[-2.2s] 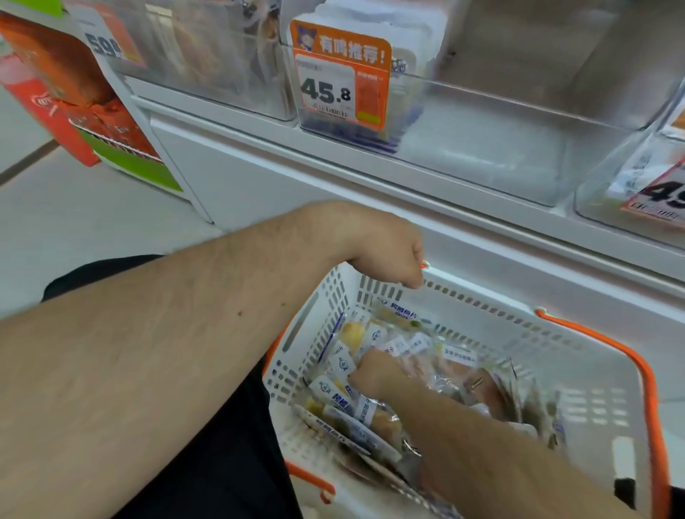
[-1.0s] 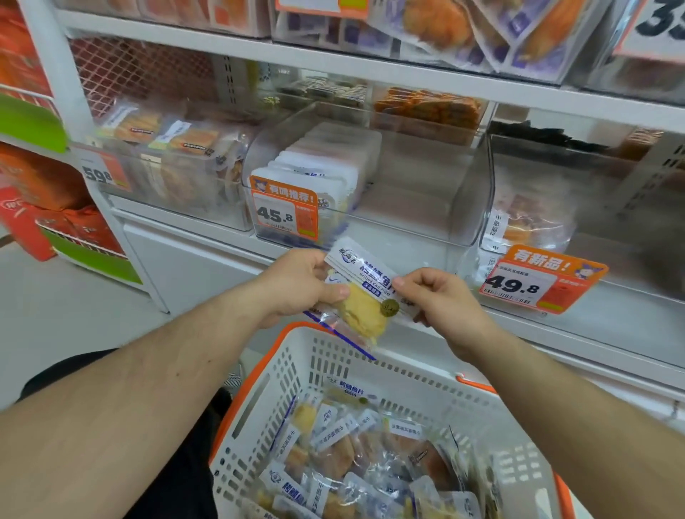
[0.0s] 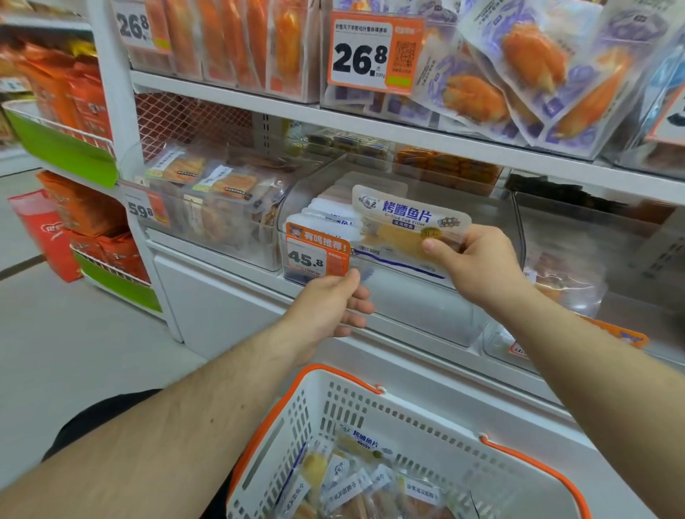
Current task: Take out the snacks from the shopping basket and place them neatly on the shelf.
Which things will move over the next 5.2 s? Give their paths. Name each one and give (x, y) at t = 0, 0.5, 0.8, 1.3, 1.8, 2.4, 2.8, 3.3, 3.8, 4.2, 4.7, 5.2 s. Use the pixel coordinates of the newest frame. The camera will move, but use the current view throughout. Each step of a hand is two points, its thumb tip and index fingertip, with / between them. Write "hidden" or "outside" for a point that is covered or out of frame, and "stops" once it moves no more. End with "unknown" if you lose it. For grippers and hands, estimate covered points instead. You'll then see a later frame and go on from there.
yellow cod fillet snack packet: (407, 231) (386, 268) (378, 275) (359, 267) (350, 262) (344, 261) (345, 260) hidden hidden hidden hidden hidden
left hand: (354, 267)/(367, 293) (359, 268)/(374, 295) (361, 269)/(376, 295) (370, 269)/(381, 295) (369, 270)/(383, 295) (365, 270)/(379, 295) (369, 273)/(381, 297) (367, 264)/(379, 286) (307, 223)/(320, 233) (302, 174)/(299, 168) (316, 178)/(302, 171) (315, 178)/(299, 166)
right hand: (424, 237)/(421, 226) (400, 264)/(405, 277) (400, 266)/(402, 283) (380, 267)/(370, 283) (351, 246)/(345, 261) (342, 252)/(354, 276) (343, 252)/(346, 279) (341, 207)/(362, 202) (382, 198)/(346, 228) (411, 183)/(378, 209) (402, 173)/(369, 199) (402, 177)/(381, 212)

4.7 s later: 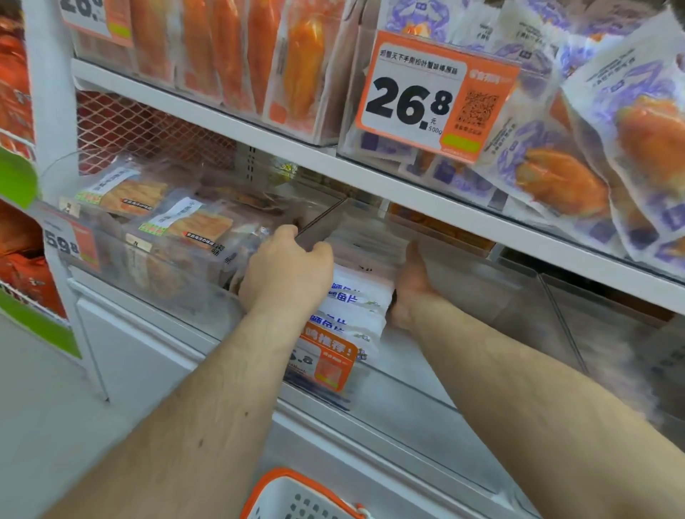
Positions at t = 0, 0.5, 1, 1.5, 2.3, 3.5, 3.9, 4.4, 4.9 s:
left hand: (315, 239)/(296, 223) (314, 239)/(293, 217) (307, 243)/(294, 217) (305, 241)/(294, 219) (324, 246)/(316, 219) outside outside outside outside
right hand: (417, 236)/(371, 257) (416, 240)/(382, 272) (423, 251)/(394, 271) (411, 254)/(361, 276) (403, 281)/(394, 312) outside outside outside outside

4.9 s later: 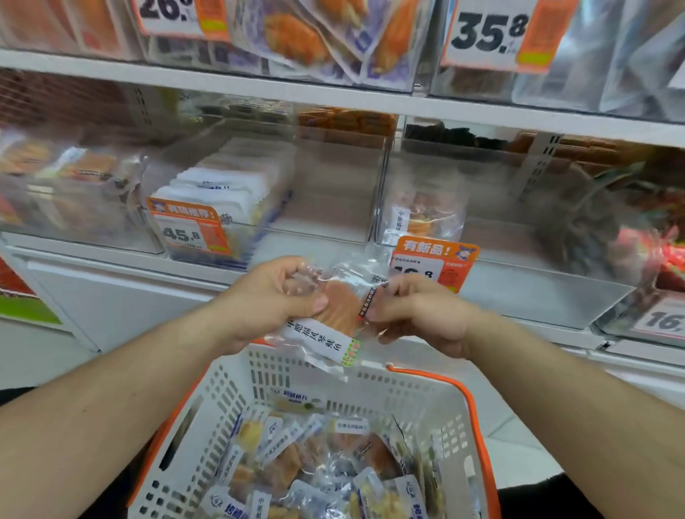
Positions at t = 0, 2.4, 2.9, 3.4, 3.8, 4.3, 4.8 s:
clear packet of brown squid snack: (334, 310) (425, 241) (430, 238) (436, 235) (431, 239) (438, 243) (437, 242)
right hand: (365, 320)/(366, 316) (451, 259)/(459, 260) unknown

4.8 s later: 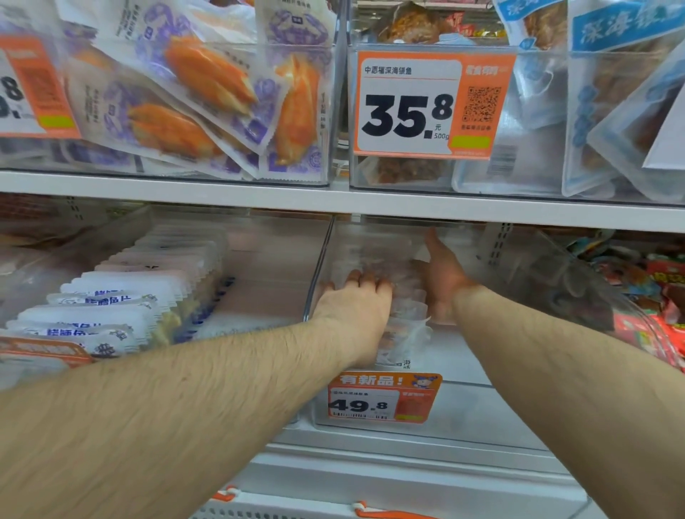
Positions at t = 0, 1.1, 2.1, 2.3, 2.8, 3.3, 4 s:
clear packet of brown squid snack: (398, 342) (396, 341) (396, 340) (393, 339) (388, 340) (386, 338) (375, 330)
left hand: (380, 343)/(380, 284) (370, 337)/(376, 282) (364, 332)/(369, 300) (354, 311)/(363, 296) (346, 302)/(356, 300) (352, 311)/(361, 294) outside/(290, 477)
right hand: (431, 227)/(392, 264) (436, 256)/(388, 300) (430, 281)/(414, 331) (426, 280)/(414, 323) (435, 279)/(422, 320) (425, 280)/(422, 314) (312, 480)/(318, 491)

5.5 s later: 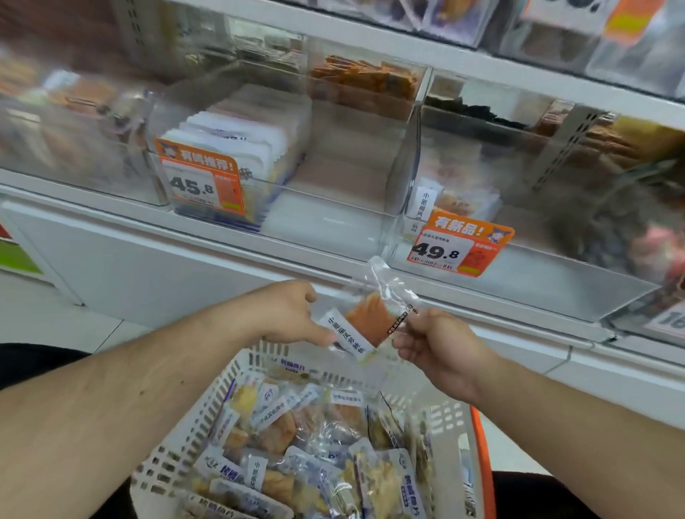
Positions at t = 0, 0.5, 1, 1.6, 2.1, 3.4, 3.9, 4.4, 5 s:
clear packet of brown squid snack: (370, 315) (392, 307) (512, 200) (454, 210) stops
clear packet of brown squid snack: (347, 413) (347, 413) (347, 413) (347, 413) (347, 413) (343, 411) hidden hidden (357, 313)
left hand: (339, 339)/(316, 298) (359, 305)/(358, 296) (455, 206)/(433, 164) (414, 226)/(394, 215) (413, 224)/(394, 213) (312, 360)/(316, 339) (317, 366)/(308, 353) (316, 365)/(316, 346) (349, 388)/(328, 388)
right hand: (408, 319)/(407, 320) (438, 311)/(441, 296) (529, 219)/(535, 211) (474, 218)/(475, 219) (470, 244)/(477, 248) (348, 393)/(341, 374) (336, 440)/(327, 399) (351, 423)/(335, 398) (378, 335)/(381, 330)

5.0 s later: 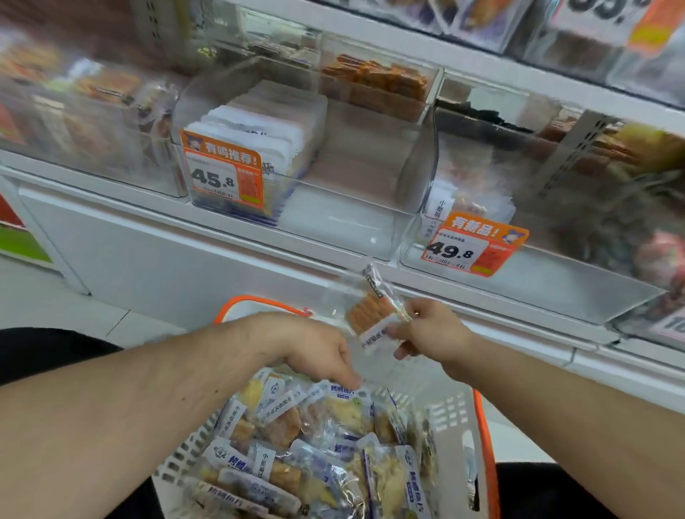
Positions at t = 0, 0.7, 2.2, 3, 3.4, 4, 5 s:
clear packet of brown squid snack: (371, 308) (422, 269) (461, 213) (467, 210) (469, 212) (460, 217) (460, 217)
left hand: (364, 380)/(343, 381) (390, 278)/(394, 264) (427, 225)/(398, 222) (427, 224)/(397, 222) (429, 224)/(399, 221) (344, 322)/(336, 285) (337, 353)/(320, 333)
right hand: (391, 331)/(393, 326) (453, 289)/(477, 261) (482, 219)/(479, 229) (470, 231)/(480, 241) (495, 219)/(511, 231) (377, 274)/(376, 285) (333, 395)/(332, 394)

